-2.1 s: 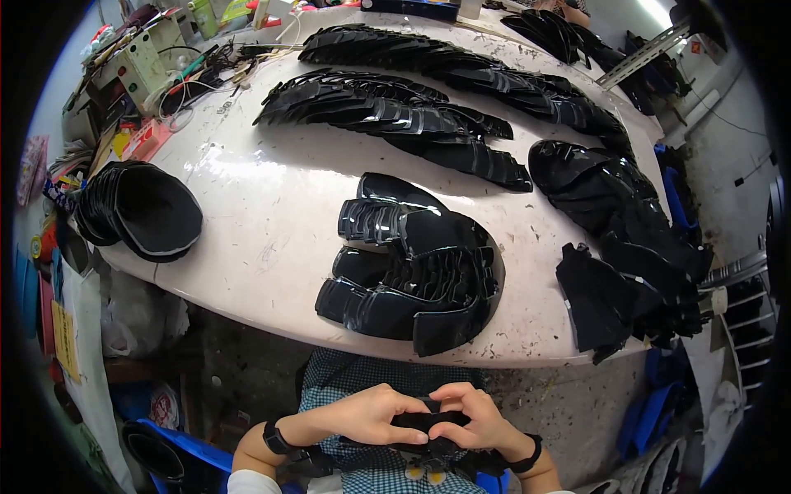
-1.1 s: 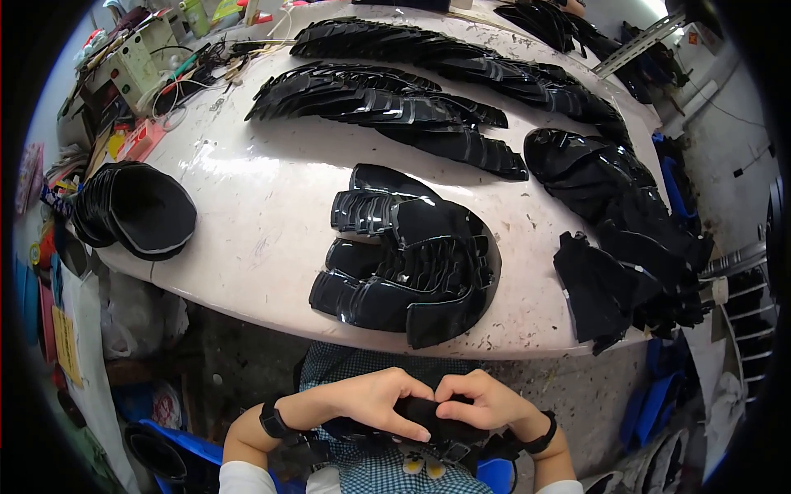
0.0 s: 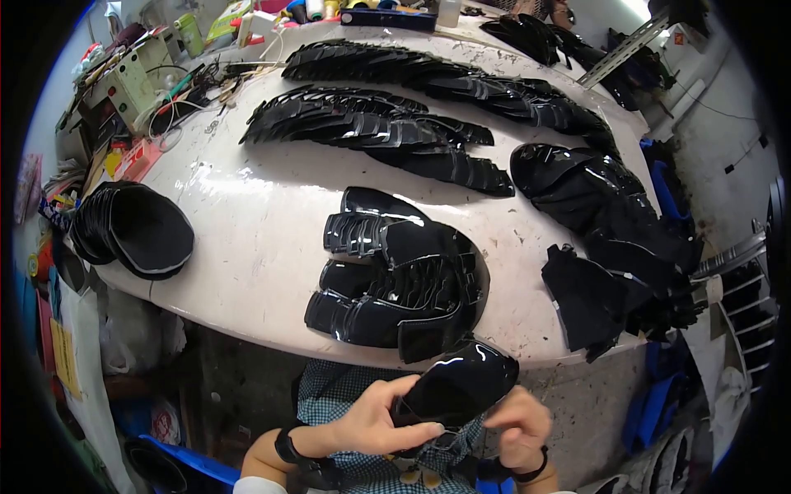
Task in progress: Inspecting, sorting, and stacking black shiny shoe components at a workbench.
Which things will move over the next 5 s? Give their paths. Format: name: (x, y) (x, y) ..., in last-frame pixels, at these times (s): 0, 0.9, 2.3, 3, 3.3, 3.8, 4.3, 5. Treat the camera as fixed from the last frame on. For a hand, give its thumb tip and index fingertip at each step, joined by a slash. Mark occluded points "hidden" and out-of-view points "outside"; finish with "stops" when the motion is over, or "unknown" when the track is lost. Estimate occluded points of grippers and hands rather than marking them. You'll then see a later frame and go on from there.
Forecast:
glossy black shoe upper with lining: (455, 388) (436, 369) (364, 405) (233, 316) (180, 250) (154, 244) (156, 239) (152, 236)
left hand: (447, 428)/(450, 399) (408, 395)/(417, 385) (328, 412)/(290, 388) (174, 292)/(162, 285) (132, 240)/(126, 235) (120, 255)/(104, 250) (122, 245)/(108, 240) (234, 359)/(226, 357)
right hand: (504, 438)/(495, 413) (414, 442)/(450, 402) (403, 435)/(395, 422) (215, 249)/(207, 224) (167, 193)/(166, 181) (148, 197)/(147, 188) (148, 197)/(153, 186) (225, 332)/(218, 307)

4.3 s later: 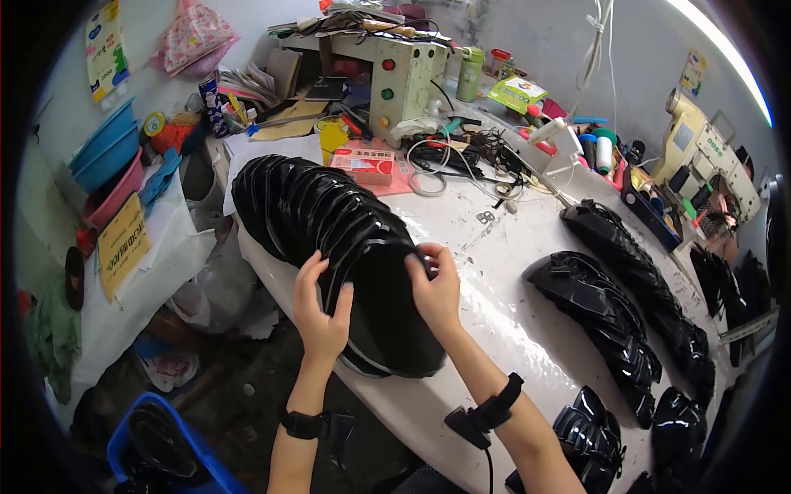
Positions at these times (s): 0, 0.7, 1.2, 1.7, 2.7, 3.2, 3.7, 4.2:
glossy black shoe upper with lining: (388, 309) (407, 322) stops
left hand: (344, 288)/(324, 263) (340, 422)/(331, 414) (387, 472)/(390, 464) (357, 452)/(359, 442) (346, 224)/(374, 199) (503, 440)/(542, 413) unknown
right hand: (411, 259)/(421, 250) outside/(516, 480) outside outside outside outside outside outside

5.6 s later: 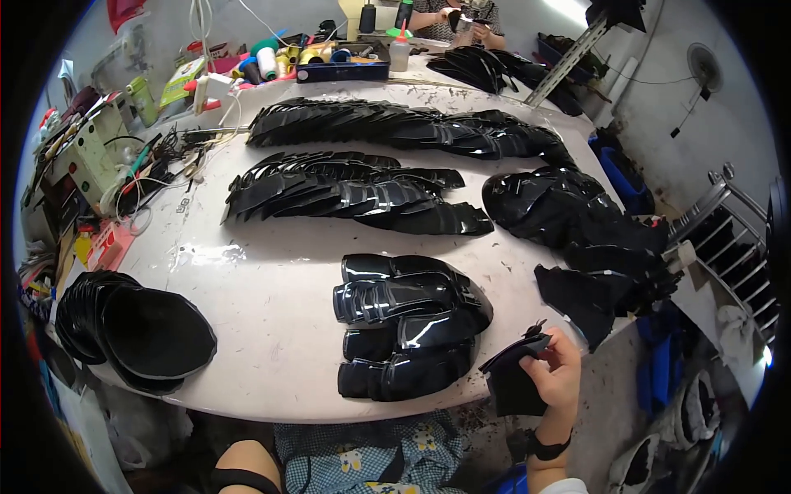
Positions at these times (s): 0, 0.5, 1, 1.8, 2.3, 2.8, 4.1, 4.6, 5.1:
matte black lining piece: (515, 375) (510, 385) (475, 386) (431, 442) (441, 465) hidden (397, 438) (395, 441) (396, 451)
glossy black shoe upper with strap: (423, 288) (423, 288) (423, 288) (423, 288) (423, 288) (429, 288) (440, 449) (441, 450) (443, 431)
right hand: (519, 359)/(534, 350) (512, 367)/(526, 357) (483, 373)/(501, 347) (427, 430)/(429, 419) (453, 473)/(472, 460) (411, 281)/(417, 253) (407, 423)/(403, 410) (405, 428)/(406, 414) (429, 411)/(419, 388)

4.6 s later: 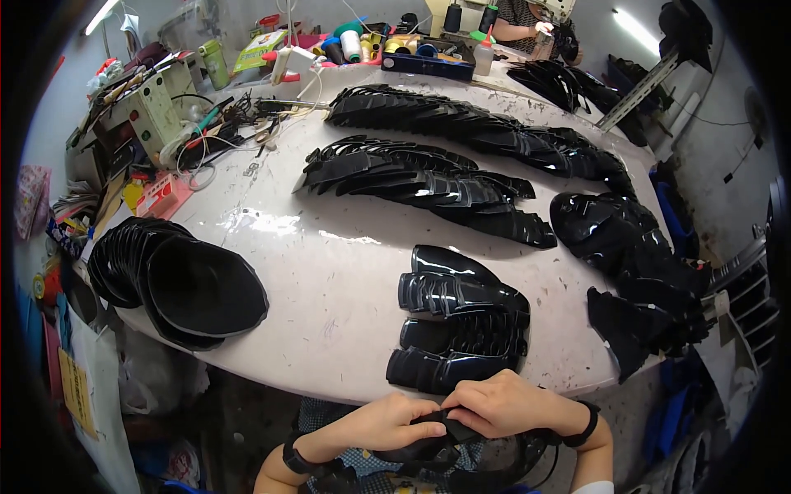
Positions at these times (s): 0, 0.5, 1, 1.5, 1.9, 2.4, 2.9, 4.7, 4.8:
matte black lining piece: (439, 431) (434, 441) (437, 427) (443, 427) (440, 447) (431, 451) (442, 447) (449, 437) (442, 448)
glossy black shoe upper with strap: (476, 447) (481, 428) (443, 345) (470, 345) (465, 354) (477, 352) (470, 356) (429, 468) (430, 478)
left hand: (447, 430)/(439, 423) (434, 433)/(425, 432) (428, 405)/(433, 407) (428, 407)/(434, 406) (441, 427)/(443, 418) (421, 441)/(431, 407) (448, 428)/(447, 412) (450, 429)/(459, 423) (449, 427)/(448, 423)
right hand: (451, 419)/(454, 406) (481, 405)/(478, 381) (459, 423)/(476, 406) (460, 416)/(475, 410) (460, 424)/(484, 417) (469, 427)/(494, 415) (453, 429)/(469, 412) (420, 493)/(423, 477) (440, 462)/(456, 441)

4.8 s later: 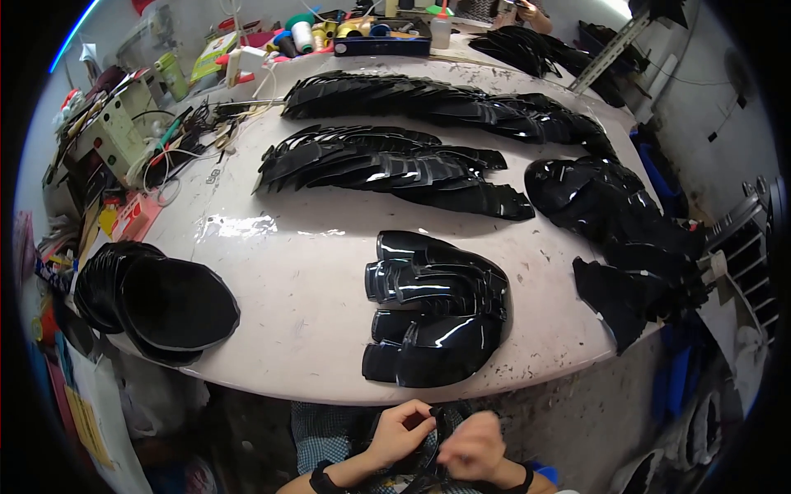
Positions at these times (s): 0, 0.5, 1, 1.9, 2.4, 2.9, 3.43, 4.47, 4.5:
matte black lining piece: (430, 442) (437, 441) (403, 422) (406, 425) (411, 443) (419, 447) (413, 436) hidden hidden
glossy black shoe upper with strap: (420, 474) (430, 472) (428, 470) (427, 464) (430, 468) (441, 468) (437, 454) (438, 397) (442, 395)
left hand: (435, 419)/(434, 415) (425, 440)/(425, 436) (341, 422)/(348, 405) (390, 440)/(383, 419) (408, 464)/(415, 448) (419, 469)/(425, 450) (421, 456)/(423, 444) (428, 450)/(435, 424) (432, 449)/(437, 423)
right hand: (426, 459)/(439, 436) (462, 440)/(461, 427) (462, 446)/(449, 431) (467, 396)/(450, 408) (444, 451)/(437, 442) (424, 456)/(415, 415) (428, 430)/(431, 421) (484, 457)/(477, 420) (478, 449)/(464, 414)

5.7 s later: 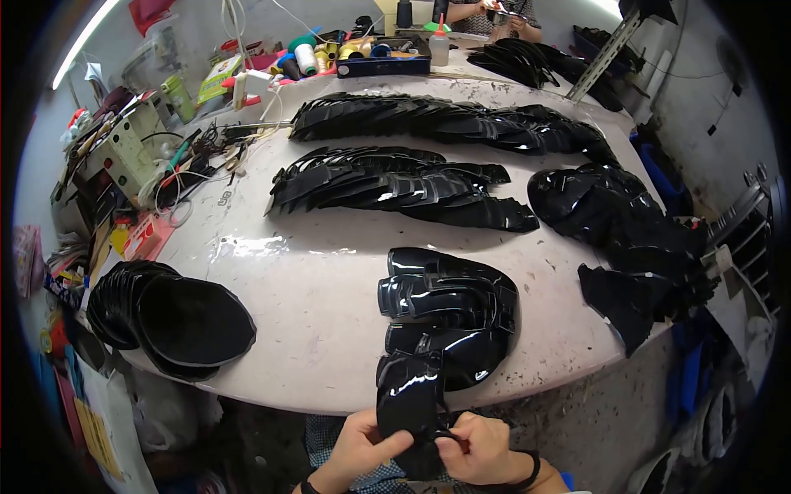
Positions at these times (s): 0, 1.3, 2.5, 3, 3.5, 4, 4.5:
matte black lining piece: (423, 461) (249, 402) (210, 357) (204, 391) (194, 397) (203, 366) (208, 341)
glossy black shoe upper with strap: (410, 393) (209, 334) (162, 308) (166, 312) (165, 316) (159, 305) (156, 292)
left hand: (402, 434)/(409, 418) (209, 379)/(197, 373) (170, 358)/(154, 349) (150, 343)/(139, 327) (146, 341)/(135, 327) (154, 342)/(136, 335) (162, 336)/(145, 323)
right hand: (426, 444)/(450, 434) (245, 355)/(234, 323) (182, 299)/(174, 283) (196, 309)/(198, 295) (200, 319)/(200, 307) (187, 294)/(180, 279) (179, 293)/(162, 261)

